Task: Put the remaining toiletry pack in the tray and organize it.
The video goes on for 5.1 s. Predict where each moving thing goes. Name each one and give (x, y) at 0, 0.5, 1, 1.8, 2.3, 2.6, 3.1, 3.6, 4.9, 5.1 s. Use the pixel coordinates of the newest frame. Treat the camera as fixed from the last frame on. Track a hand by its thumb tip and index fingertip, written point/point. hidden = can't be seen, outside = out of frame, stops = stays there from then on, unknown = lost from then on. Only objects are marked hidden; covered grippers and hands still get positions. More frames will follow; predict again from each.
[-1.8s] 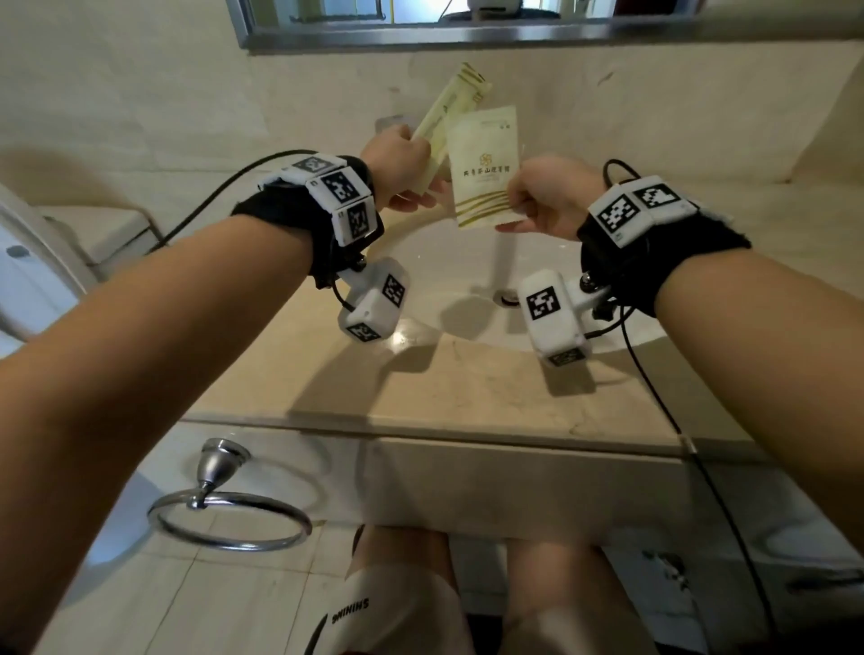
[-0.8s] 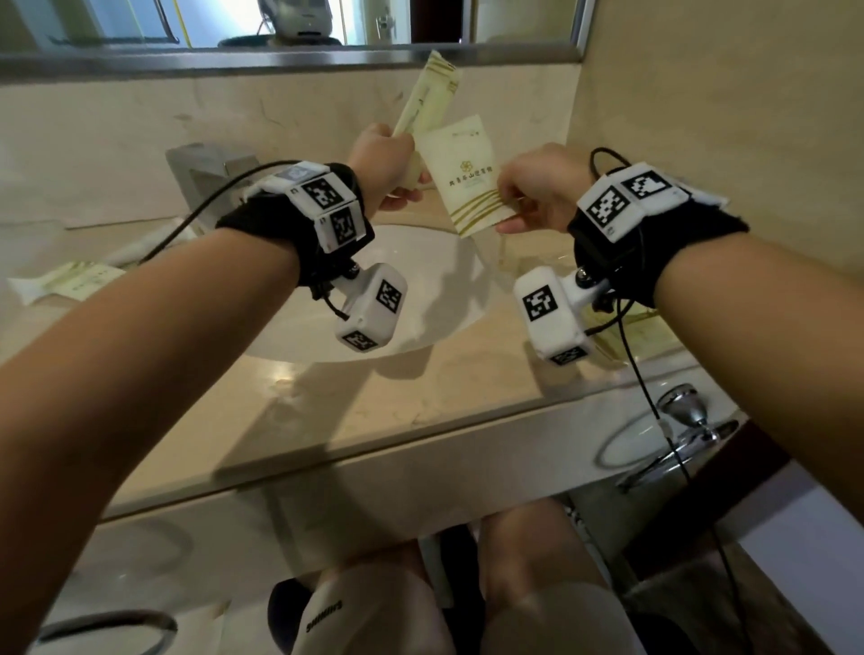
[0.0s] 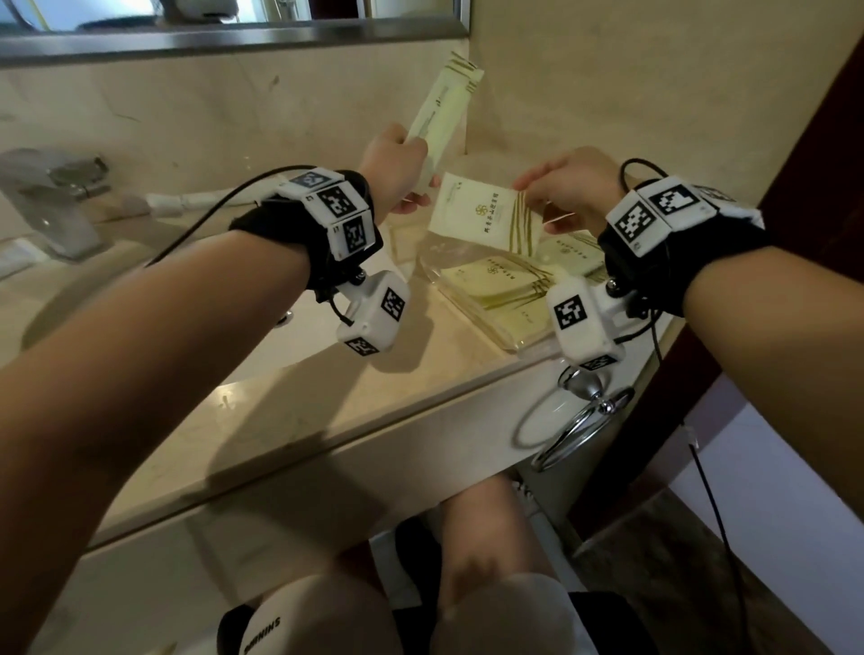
small yellow sachet with gold stripes: (482, 213) (582, 204) (585, 228) (595, 233) stops
long yellow packet with gold stripes: (441, 119) (486, 135) (505, 141) (528, 180) (569, 154) (542, 144) (530, 147) (538, 166) (580, 199) (546, 169)
left hand: (415, 149)/(426, 148) (456, 157)/(466, 159) (474, 161)/(483, 164) (500, 197)/(508, 198) (508, 173)/(501, 172) (510, 122)/(536, 165) (511, 187)/(518, 186) (510, 195)/(524, 188) (568, 202)/(574, 205) (550, 181)/(560, 186)
right hand: (525, 202)/(512, 196) (603, 188)/(584, 184) (579, 212)/(562, 224) (593, 171)/(578, 174) (631, 123)/(628, 122) (561, 123)/(559, 129) (535, 219)/(522, 201) (605, 164)/(602, 143) (595, 162)/(584, 183) (582, 208)/(573, 212)

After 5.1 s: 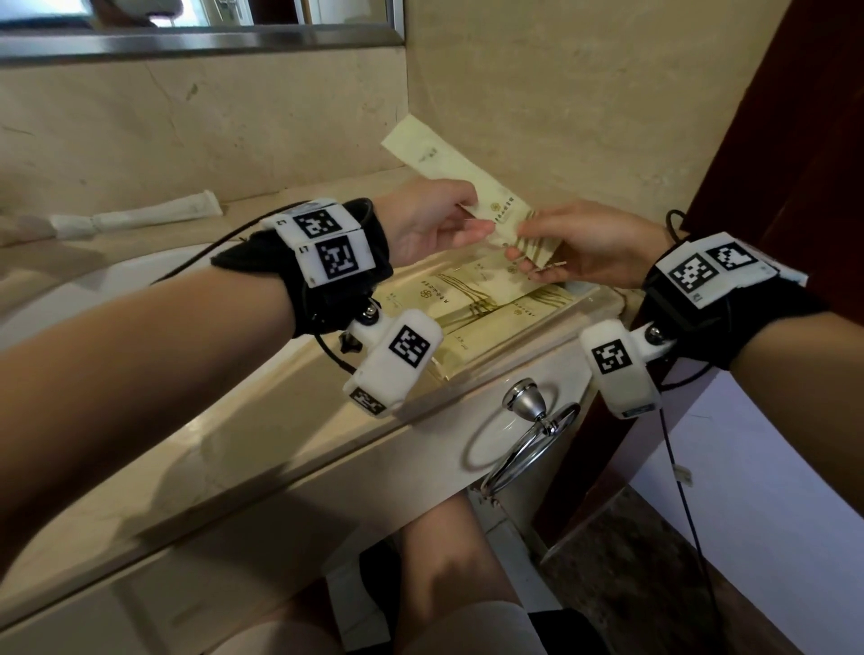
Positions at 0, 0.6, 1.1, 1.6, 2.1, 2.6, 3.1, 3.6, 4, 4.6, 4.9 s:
long yellow packet with gold stripes: (471, 189) (504, 235) (497, 317) (503, 317) (504, 320) (496, 322) (494, 323) (496, 323) (494, 327) stops
left hand: (476, 202)/(485, 207) (442, 231)/(445, 225) (444, 323)/(433, 321) (451, 319)/(435, 327) (480, 312)/(479, 271) (481, 328)/(465, 280) (477, 328)/(465, 285) (475, 331)/(469, 285) (474, 331)/(478, 288) (470, 321)/(467, 275) (442, 284)/(435, 243)
right hand: (512, 228)/(503, 233) (565, 229)/(550, 232) (567, 273)/(549, 256) (565, 266)/(560, 247) (546, 266)/(531, 251) (507, 271)/(501, 253) (502, 267)/(492, 255) (533, 296)/(477, 262) (512, 290)/(476, 274) (512, 279)/(487, 263) (505, 255)/(471, 235)

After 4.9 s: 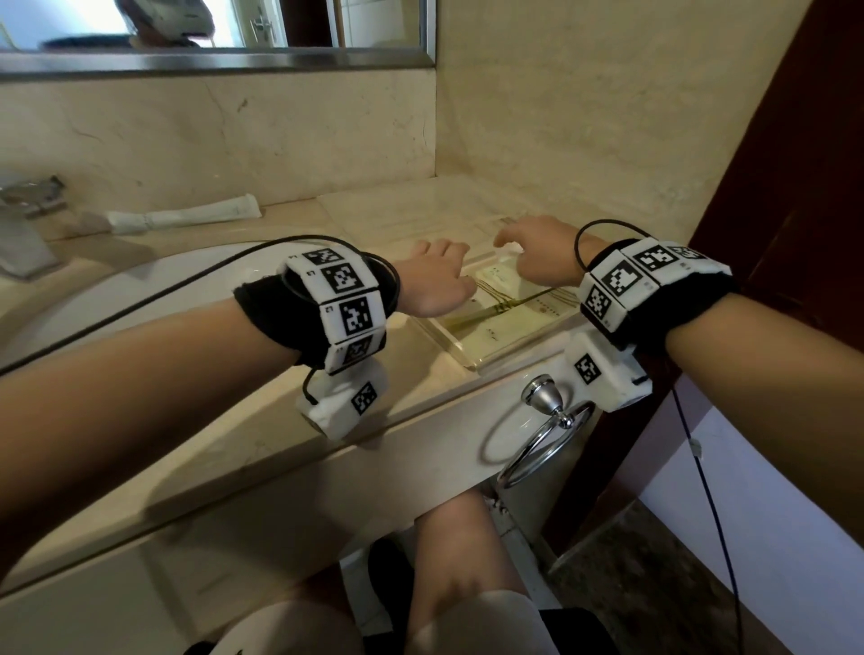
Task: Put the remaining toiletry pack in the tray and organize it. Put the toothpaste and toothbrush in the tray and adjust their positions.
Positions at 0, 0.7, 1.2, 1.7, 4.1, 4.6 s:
long white toothbrush packet: (184, 215) (184, 215) (184, 215) (184, 215) (188, 220) (197, 236)
left hand: (472, 280)/(464, 245) (275, 235)/(279, 245) (71, 262)/(84, 274) outside outside outside
right hand: (528, 257)/(497, 239) (330, 240)/(305, 239) (178, 273)/(157, 273) (56, 304)/(50, 308) (131, 227)/(150, 217) (132, 231)/(136, 222)

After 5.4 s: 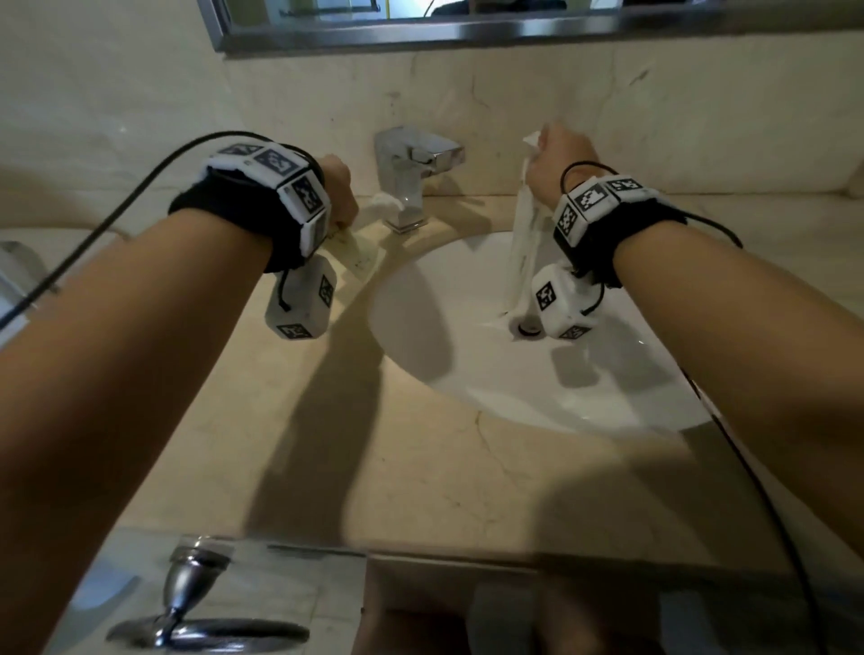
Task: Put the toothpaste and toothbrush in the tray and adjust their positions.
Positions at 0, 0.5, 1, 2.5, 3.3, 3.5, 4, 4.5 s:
small yellow sachet with gold stripes: (351, 253) (443, 251) (574, 249) (725, 484) outside stops
long white toothbrush packet: (524, 236) (609, 208) (751, 202) outside outside outside outside outside
long white toothbrush packet: hidden hidden (595, 207) (793, 423) outside outside (814, 467) (814, 467)
right hand: (540, 155)/(547, 141) (652, 101)/(653, 115) (853, 77)/(851, 82) outside outside outside outside outside

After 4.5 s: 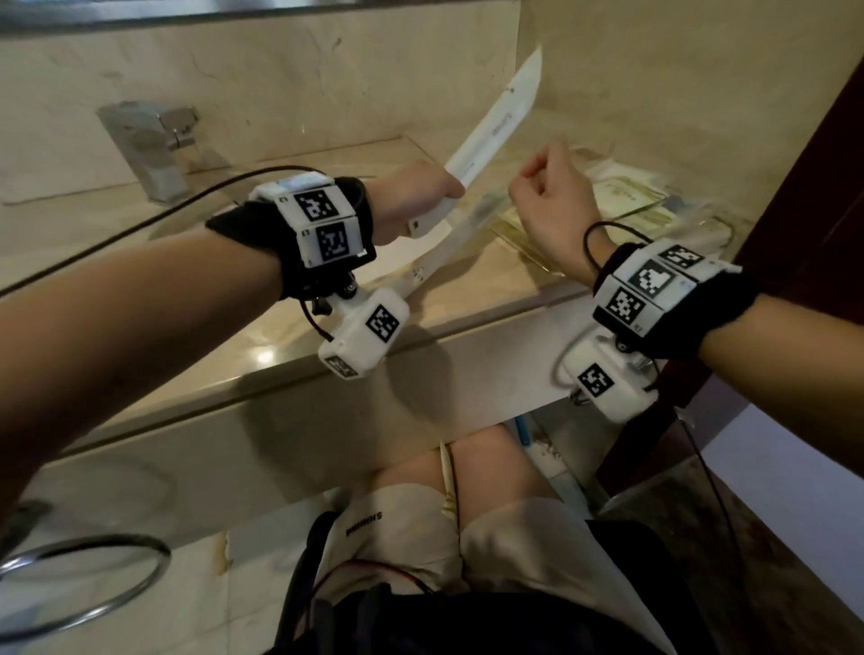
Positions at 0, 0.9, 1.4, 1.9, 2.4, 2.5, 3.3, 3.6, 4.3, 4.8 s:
small yellow sachet with gold stripes: (448, 481) (450, 501) (445, 499) (434, 449) (439, 271) (442, 255) (519, 128) (531, 117) (546, 84) (574, 126)
long white toothbrush packet: (482, 142) (460, 204) (465, 197) (473, 147) (468, 51) (465, 45) (474, 41) (484, 58) (508, 57) (552, 83)
left hand: (458, 189)/(448, 197) (455, 234)/(450, 240) (456, 233)/(447, 237) (458, 198)/(451, 192) (455, 112)/(449, 121) (454, 101)/(443, 110) (475, 84)/(473, 87) (498, 94)/(488, 98) (512, 123)/(503, 111) (535, 141)/(529, 126)
right hand: (521, 171)/(529, 164) (438, 465)/(441, 458) (415, 473)/(425, 455) (471, 422)/(474, 422) (452, 279)/(470, 281) (452, 258)/(471, 261) (535, 149)/(535, 152) (548, 140)/(547, 143) (562, 118)/(561, 116) (590, 117)/(589, 119)

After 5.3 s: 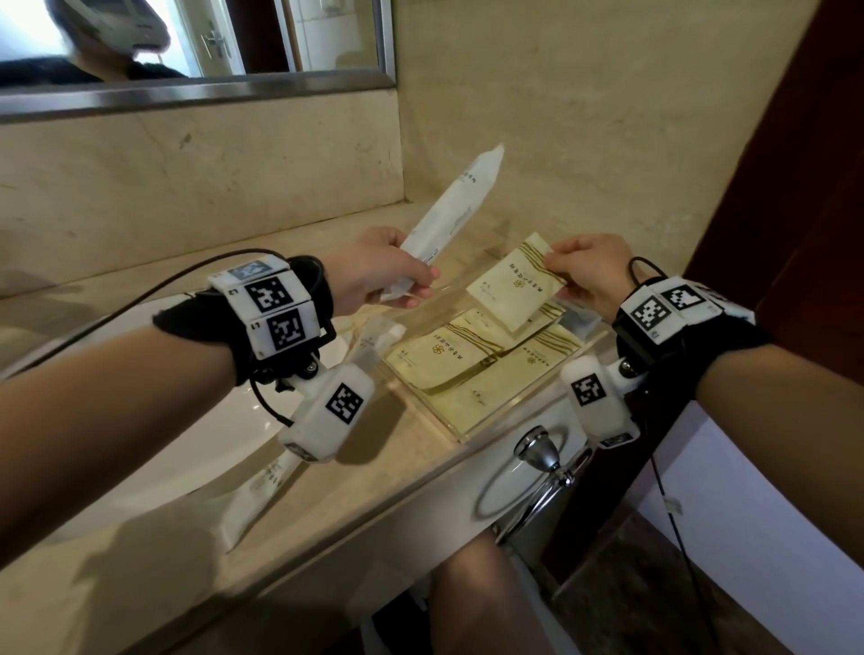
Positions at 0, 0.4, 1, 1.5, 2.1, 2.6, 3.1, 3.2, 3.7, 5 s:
small yellow sachet with gold stripes: (518, 282) (511, 295) (510, 312) stops
long white toothbrush packet: (447, 219) (446, 225) (444, 226) (442, 240) (457, 256) (466, 235) (445, 234) (447, 231) (456, 234) (396, 155)
left hand: (437, 280)/(425, 254) (432, 284)/(424, 258) (435, 286)/(424, 260) (440, 276)/(433, 265) (424, 259)/(448, 298) (405, 274)/(406, 257) (373, 266)/(373, 254) (371, 266)/(371, 254) (394, 214)/(396, 227) (403, 143)/(405, 148)
right hand: (539, 257)/(540, 253) (535, 275)/(541, 271) (542, 288)/(545, 291) (551, 259)/(555, 256) (488, 237)/(483, 236) (521, 195)/(513, 212) (539, 201)/(519, 202) (541, 198)/(519, 197) (527, 154)/(502, 160) (473, 190)/(483, 178)

